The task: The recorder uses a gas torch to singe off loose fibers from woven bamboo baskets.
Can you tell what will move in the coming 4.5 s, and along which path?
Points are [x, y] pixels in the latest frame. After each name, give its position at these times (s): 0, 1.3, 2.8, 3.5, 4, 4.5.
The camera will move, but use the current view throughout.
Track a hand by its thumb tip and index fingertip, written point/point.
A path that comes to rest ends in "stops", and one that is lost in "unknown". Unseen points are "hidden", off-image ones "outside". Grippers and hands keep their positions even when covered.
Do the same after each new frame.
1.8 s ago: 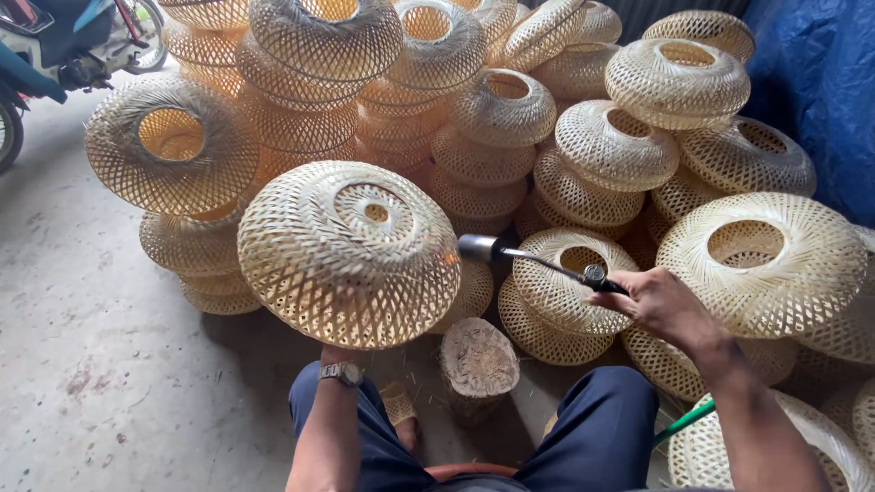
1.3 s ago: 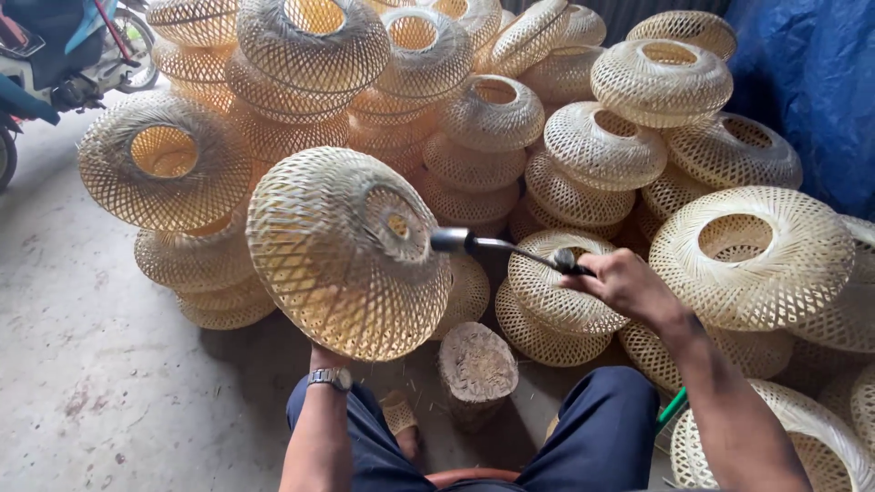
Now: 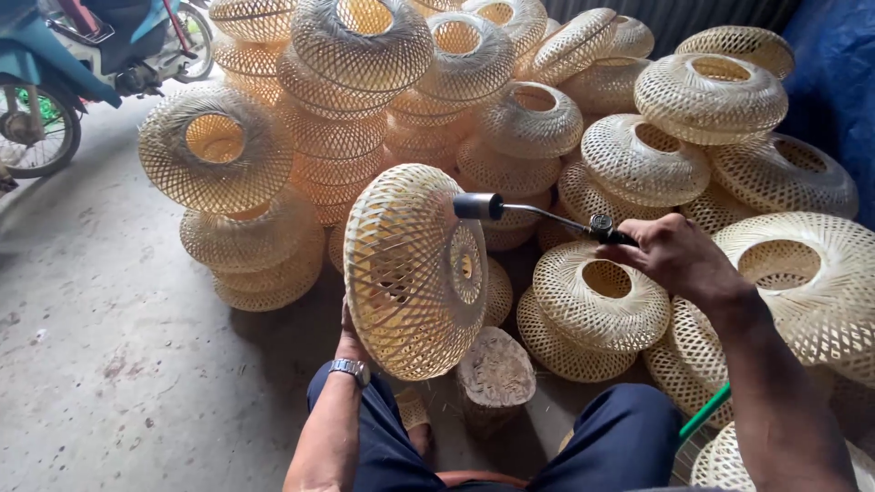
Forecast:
gas torch with green hose: [541, 212] [557, 287] [532, 265] [551, 231] [589, 237] [570, 235]
round woven bamboo basket: [414, 271] [387, 260] [401, 268] [414, 295] [416, 304] [406, 292]
left hand: [347, 293]/[376, 286] [345, 290]/[375, 270] [349, 271]/[368, 258] [363, 272]/[383, 267] [340, 316]/[368, 308] [344, 329]/[371, 321]
right hand: [600, 258]/[610, 244] [615, 325]/[612, 328] [594, 315]/[590, 308] [631, 256]/[633, 250] [642, 269]/[643, 269] [624, 263]/[629, 264]

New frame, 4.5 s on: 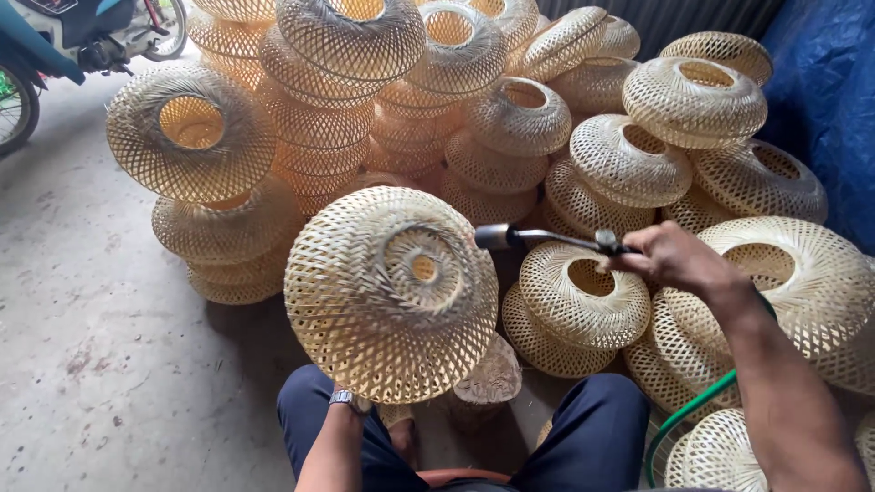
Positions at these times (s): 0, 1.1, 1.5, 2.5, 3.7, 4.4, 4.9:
gas torch with green hose: [555, 236] [540, 284] [533, 248] [504, 222] [536, 247] [578, 251] [612, 271]
round woven bamboo basket: [391, 294] [376, 262] [257, 260] hidden hidden hidden hidden
round woven bamboo basket: [475, 298] [475, 298] [475, 298] [475, 298] [447, 249] [424, 267] [456, 317]
left hand: [327, 332]/[355, 323] [313, 252]/[342, 250] [217, 265]/[220, 252] outside [448, 330]/[444, 301] [441, 328]/[435, 318] [466, 365]/[467, 370]
right hand: [608, 264]/[612, 265] [593, 309]/[598, 308] [577, 279]/[580, 270] [549, 251]/[556, 246] [563, 277]/[578, 272] [599, 286]/[614, 293] [647, 321]/[664, 324]

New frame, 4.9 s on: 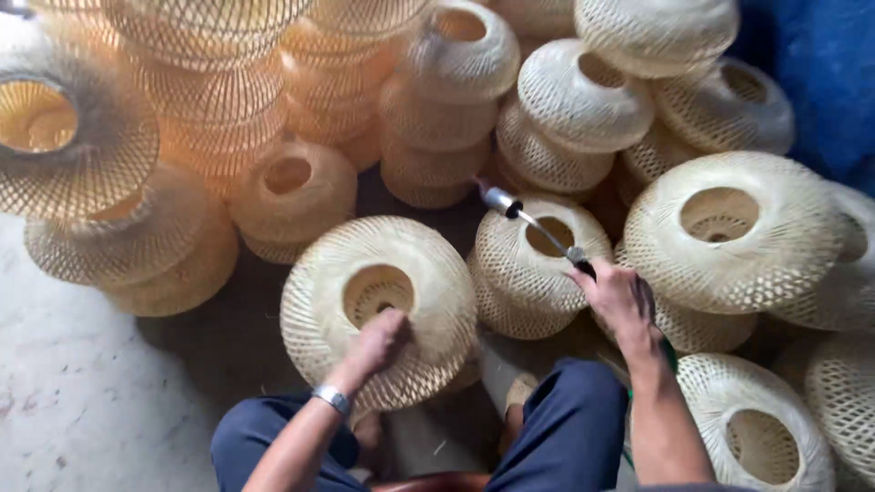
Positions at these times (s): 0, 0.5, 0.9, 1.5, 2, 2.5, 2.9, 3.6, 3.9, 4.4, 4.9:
gas torch with green hose: [537, 227] [546, 299] [535, 276] [519, 243] [501, 235] [489, 226] [513, 225] [523, 250] [533, 259] [521, 268] [510, 273]
round woven bamboo basket: [379, 312] [427, 325] [431, 322] [423, 324] [420, 326] [421, 327] [423, 318] [424, 323] [405, 307] [397, 310] [394, 305]
left hand: [403, 330]/[406, 334] [434, 353]/[433, 317] [409, 345]/[357, 316] [409, 352]/[353, 324] [411, 352]/[356, 324] [476, 369]/[458, 314] [449, 333]/[453, 308] [451, 331]/[451, 327] [421, 329]/[418, 311] [411, 346]/[411, 308] [417, 310]/[416, 303]
right hand: [572, 277]/[588, 276] [584, 334]/[616, 331] [562, 305]/[594, 304] [537, 270]/[573, 263] [525, 254]/[559, 249] [510, 246]/[540, 233] [524, 247]/[553, 238] [543, 274]/[573, 261] [555, 285]/[587, 282] [549, 295]/[583, 294] [544, 295]/[575, 290]

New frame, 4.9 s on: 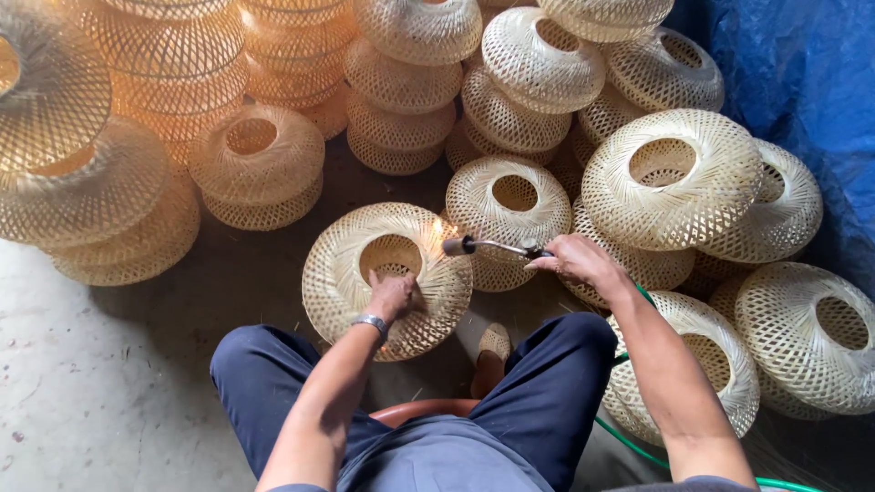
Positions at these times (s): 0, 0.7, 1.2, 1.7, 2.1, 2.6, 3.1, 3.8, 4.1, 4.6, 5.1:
gas torch with green hose: [499, 246] [504, 244] [509, 247] [513, 266] [507, 252] [484, 246] [483, 242] [496, 237] [495, 239] [480, 228] [460, 237]
round woven bamboo basket: [387, 280] [377, 282] [405, 282] [399, 290] [397, 293] [391, 296] [388, 293] [393, 277] [366, 255] [349, 225] [337, 223]
left hand: [409, 291]/[409, 285] [420, 304]/[397, 290] [428, 317]/[415, 283] [432, 305]/[418, 295] [422, 304]/[420, 292] [436, 303]/[417, 287] [433, 291]/[413, 284] [432, 301]/[423, 295] [377, 239]/[382, 255] [362, 223]/[368, 242] [325, 221]/[351, 214]
right hand: [532, 266]/[561, 261] [529, 273]/[558, 273] [541, 279]/[573, 280] [553, 291]/[580, 298] [540, 277]/[569, 279] [516, 268]/[544, 273] [514, 267]/[543, 271] [534, 267]/[560, 272] [545, 270]/[556, 274] [535, 262]/[546, 258] [508, 272]/[525, 270]

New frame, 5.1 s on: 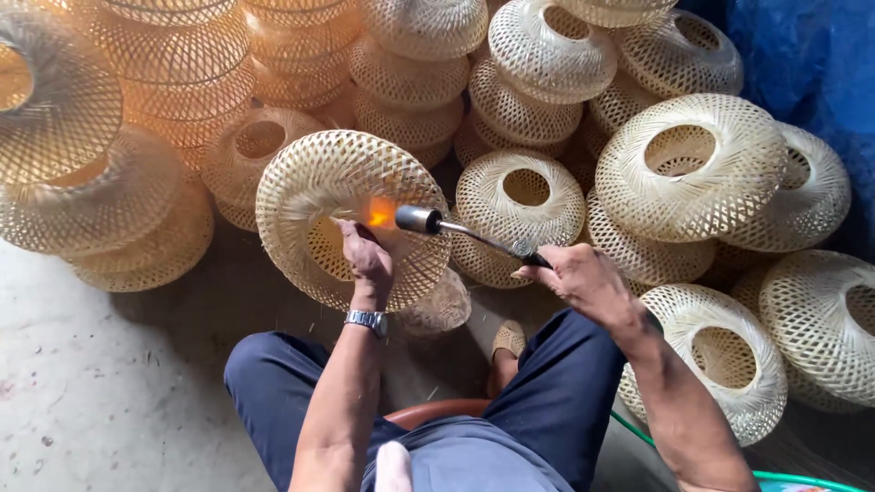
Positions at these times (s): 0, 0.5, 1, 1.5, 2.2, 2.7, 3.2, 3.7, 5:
gas torch with green hose: [476, 235] [493, 243] [500, 227] [498, 221] [512, 245] [513, 218] [503, 206] [505, 221] [504, 200]
round woven bamboo basket: [353, 221] [345, 241] [337, 247] [340, 231] [332, 192] [325, 183] [334, 196] [339, 203] [360, 199]
left hand: [341, 220]/[366, 213] [338, 213]/[344, 212] [330, 210]/[347, 218] [333, 214]/[343, 222] [310, 199]/[318, 199] [305, 192]/[322, 199] [308, 207]/[324, 199] [291, 216]/[315, 202] [286, 192]/[330, 192]
right hand: [524, 269]/[542, 268] [539, 278]/[563, 273] [534, 268]/[554, 268] [537, 269]/[553, 268] [557, 295]/[560, 289] [565, 269]/[568, 266] [558, 256]/[561, 256] [559, 270]/[564, 263] [560, 233]/[564, 223]

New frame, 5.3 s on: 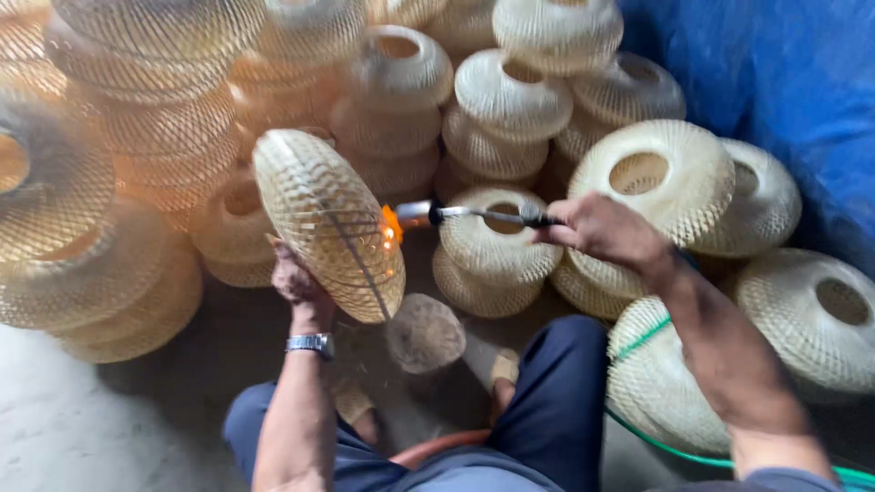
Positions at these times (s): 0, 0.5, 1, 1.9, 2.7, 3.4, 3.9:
gas torch with green hose: [479, 212] [474, 214] [472, 224] [460, 229] [455, 214] [460, 208] [470, 205]
round woven bamboo basket: [328, 225] [324, 237] [324, 233] [328, 241] [313, 238] [323, 252] [338, 252]
left hand: [268, 251]/[298, 243] [248, 250]/[297, 235] [245, 256]/[294, 238] [248, 259]/[302, 253] [239, 248]/[290, 245] [257, 248]/[293, 253] [286, 258]/[303, 269]

